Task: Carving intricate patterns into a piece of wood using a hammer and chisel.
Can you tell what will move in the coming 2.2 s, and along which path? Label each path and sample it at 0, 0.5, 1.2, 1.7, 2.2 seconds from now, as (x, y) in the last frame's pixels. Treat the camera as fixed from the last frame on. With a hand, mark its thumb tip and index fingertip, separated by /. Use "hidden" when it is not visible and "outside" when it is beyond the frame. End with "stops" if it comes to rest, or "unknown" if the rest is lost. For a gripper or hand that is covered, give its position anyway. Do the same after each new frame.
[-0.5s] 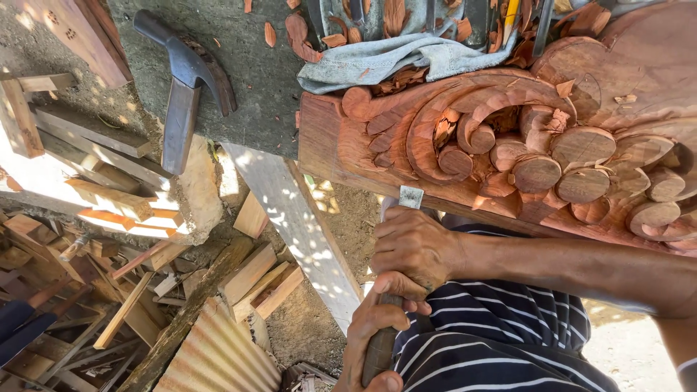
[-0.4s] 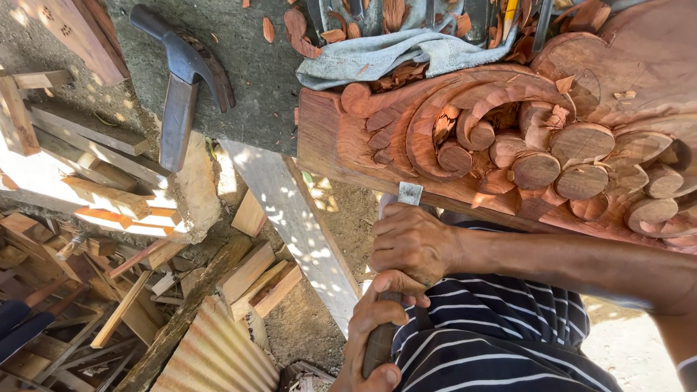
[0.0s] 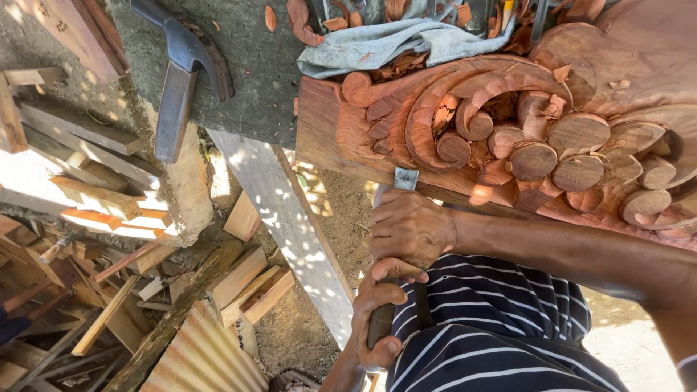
wood-handled chisel: (390, 265) (392, 276) (407, 265) (546, 268) (495, 278)
left hand: (397, 337)/(406, 296) (394, 349)/(411, 306) (427, 339)/(425, 292) (438, 239)/(423, 202) (407, 191)/(384, 162)
right hand: (377, 271)/(397, 249) (381, 280)/(404, 256) (386, 273)/(404, 258) (528, 261)/(541, 262) (481, 257)/(496, 263)

